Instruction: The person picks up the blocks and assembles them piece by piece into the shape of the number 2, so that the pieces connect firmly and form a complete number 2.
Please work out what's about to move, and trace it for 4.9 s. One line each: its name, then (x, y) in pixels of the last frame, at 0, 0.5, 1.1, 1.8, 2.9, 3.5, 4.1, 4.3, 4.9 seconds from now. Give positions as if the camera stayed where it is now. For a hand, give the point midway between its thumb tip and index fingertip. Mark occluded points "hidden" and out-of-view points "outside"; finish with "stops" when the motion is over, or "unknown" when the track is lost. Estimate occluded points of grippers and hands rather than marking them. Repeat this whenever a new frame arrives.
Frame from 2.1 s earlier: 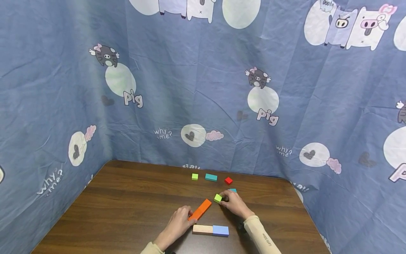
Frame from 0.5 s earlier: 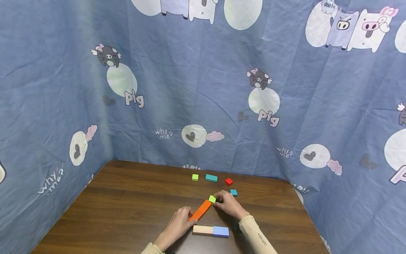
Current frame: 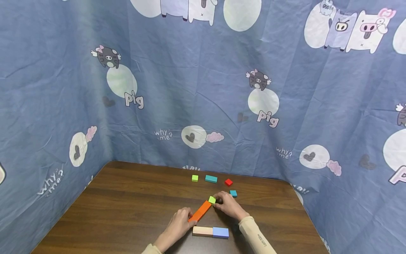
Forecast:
right hand: (207, 201) (208, 200) (211, 199) (222, 193) (228, 192) (228, 193) (227, 194) (227, 194) (222, 194)

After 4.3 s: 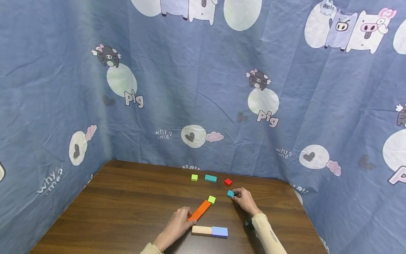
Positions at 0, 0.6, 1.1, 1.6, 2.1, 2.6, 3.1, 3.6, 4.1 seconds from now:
small teal square block: (231, 193) (226, 194) (223, 194) (220, 194) (218, 193) (215, 193) stops
right hand: (226, 194) (222, 193) (218, 194) (216, 193) (214, 192) (211, 192) stops

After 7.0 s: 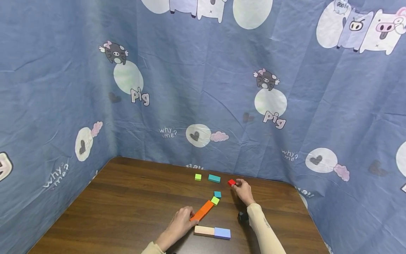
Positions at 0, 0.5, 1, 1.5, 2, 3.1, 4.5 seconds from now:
small red block: (232, 183) (232, 183) (233, 184) (232, 184) (230, 185) (224, 186) (217, 187)
right hand: (228, 182) (227, 182) (229, 183) (228, 183) (226, 184) (219, 184) (213, 185)

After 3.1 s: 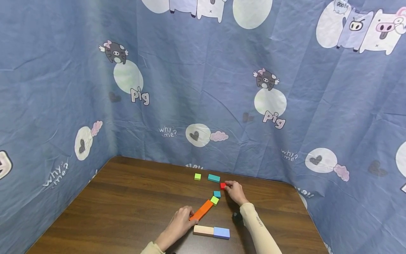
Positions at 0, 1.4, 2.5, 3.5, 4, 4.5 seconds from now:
right hand: (219, 184) (212, 185) (211, 185) (214, 183) (215, 190) (214, 191)

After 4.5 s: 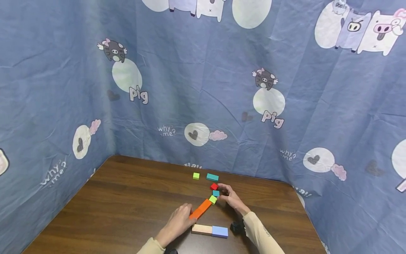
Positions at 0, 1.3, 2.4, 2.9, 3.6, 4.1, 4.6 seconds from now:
teal rectangular block: (213, 177) (213, 177) (213, 176) (207, 177) (202, 180) stops
left hand: (188, 216) (197, 181) (203, 175) (198, 175) (193, 178) stops

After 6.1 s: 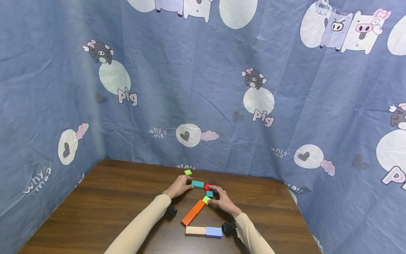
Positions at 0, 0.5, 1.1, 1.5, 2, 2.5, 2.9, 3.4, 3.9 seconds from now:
small lime green block: (188, 172) (188, 172) (188, 172) (188, 172) (188, 172) (185, 174) (184, 177) (185, 181) (187, 182)
left hand: (188, 182) (187, 179) (181, 173) (182, 171) (182, 172) (179, 173) (178, 176) (179, 179) (181, 180)

